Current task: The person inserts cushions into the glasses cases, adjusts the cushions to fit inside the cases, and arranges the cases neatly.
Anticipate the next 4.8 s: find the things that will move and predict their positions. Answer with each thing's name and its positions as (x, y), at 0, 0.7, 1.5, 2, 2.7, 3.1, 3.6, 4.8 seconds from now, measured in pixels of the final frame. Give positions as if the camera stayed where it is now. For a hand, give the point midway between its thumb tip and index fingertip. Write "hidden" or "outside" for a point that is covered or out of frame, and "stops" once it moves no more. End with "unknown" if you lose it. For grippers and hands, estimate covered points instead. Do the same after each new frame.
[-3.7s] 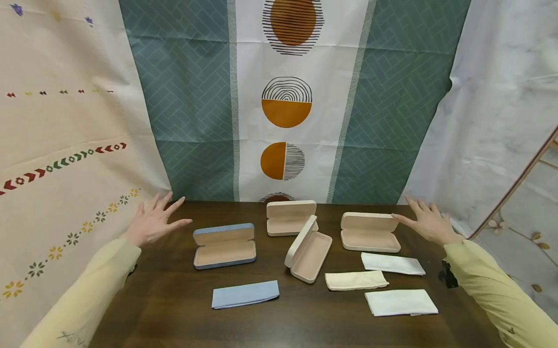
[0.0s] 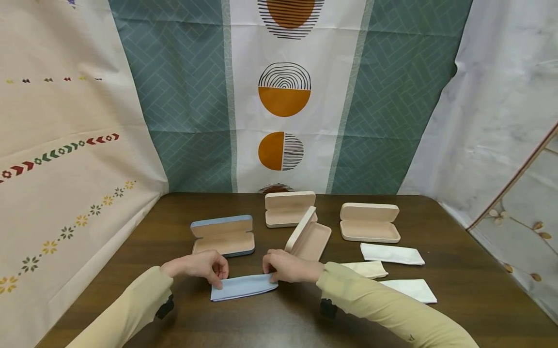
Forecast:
light blue folded cloth: (244, 287) (239, 271) (233, 251) (226, 240) (221, 246) stops
left hand: (220, 285) (213, 269) (206, 249) (200, 238) (196, 246) (195, 245) (196, 243) (189, 228)
right hand: (266, 279) (260, 263) (255, 242) (252, 232) (244, 238) (244, 239) (244, 240) (249, 223)

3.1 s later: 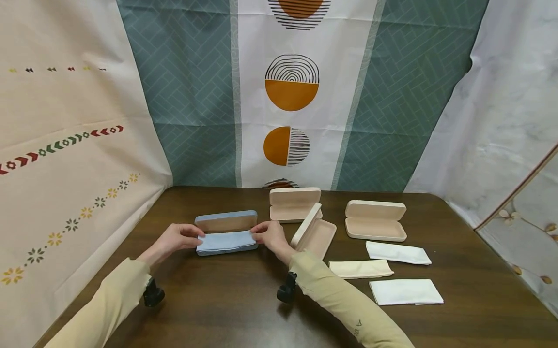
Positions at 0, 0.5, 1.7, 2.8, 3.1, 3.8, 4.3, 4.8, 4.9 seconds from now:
left hand: (199, 240) (200, 238) (193, 223) (199, 219) stops
right hand: (248, 235) (249, 236) (254, 219) (249, 215) (250, 216) (250, 221) stops

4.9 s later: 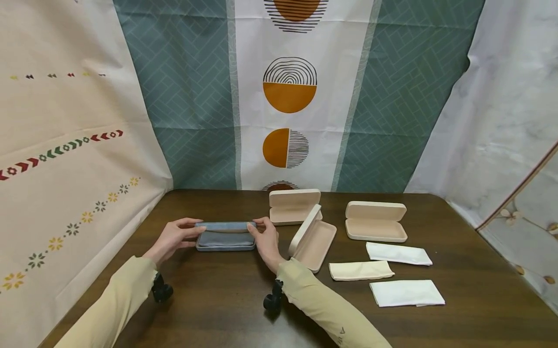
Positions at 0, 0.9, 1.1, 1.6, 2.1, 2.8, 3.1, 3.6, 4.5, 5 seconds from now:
left hand: (199, 225) (200, 231) (200, 232) (197, 229) (197, 228) (219, 201) (240, 191) (283, 191) (353, 222) (355, 256)
right hand: (247, 224) (245, 231) (244, 233) (240, 230) (241, 230) (234, 203) (252, 189) (295, 181) (376, 206) (381, 244)

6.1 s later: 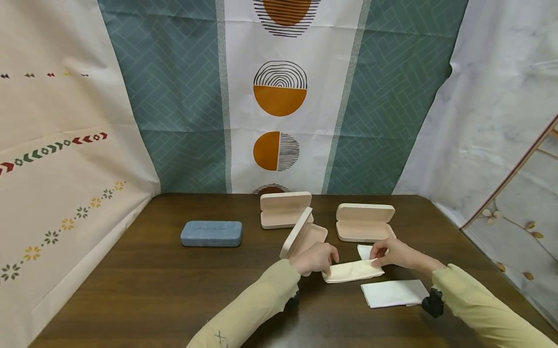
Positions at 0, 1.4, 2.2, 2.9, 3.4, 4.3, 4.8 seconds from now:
pale yellow folded cloth: (352, 271) (330, 244) (319, 249) (310, 248) stops
left hand: (330, 269) (320, 259) (306, 267) (294, 264) (292, 262) (280, 256) (276, 237)
right hand: (370, 263) (337, 223) (322, 226) (317, 227) (316, 228) (319, 226) (319, 212)

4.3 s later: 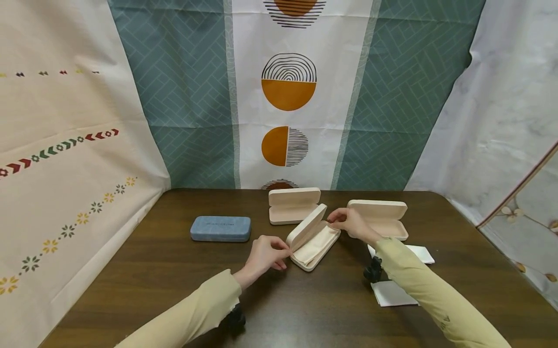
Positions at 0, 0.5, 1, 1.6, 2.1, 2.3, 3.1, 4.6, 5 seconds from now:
left hand: (288, 253) (284, 234) (293, 235) (296, 233) (295, 234) (297, 235) (301, 240) (304, 243) (304, 244)
right hand: (328, 223) (328, 208) (324, 209) (320, 208) (320, 208) (321, 209) (324, 211) (326, 214) (326, 215)

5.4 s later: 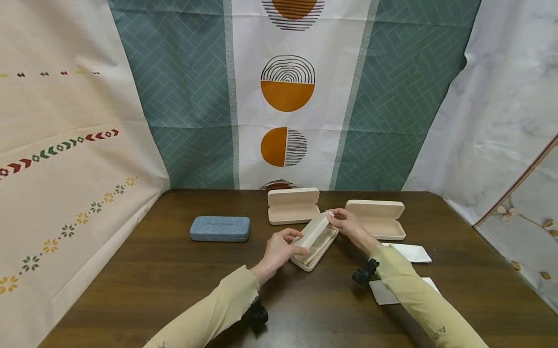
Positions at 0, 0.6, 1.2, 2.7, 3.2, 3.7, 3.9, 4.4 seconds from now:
cream glasses case: (315, 239) (315, 240) (316, 240) (314, 241) (303, 243) (293, 247) (286, 250) (262, 257)
left hand: (304, 244) (305, 245) (306, 246) (302, 256) (286, 257) (273, 253) (267, 254) (241, 259)
right hand: (325, 216) (327, 217) (329, 219) (331, 230) (320, 233) (314, 239) (311, 243) (288, 252)

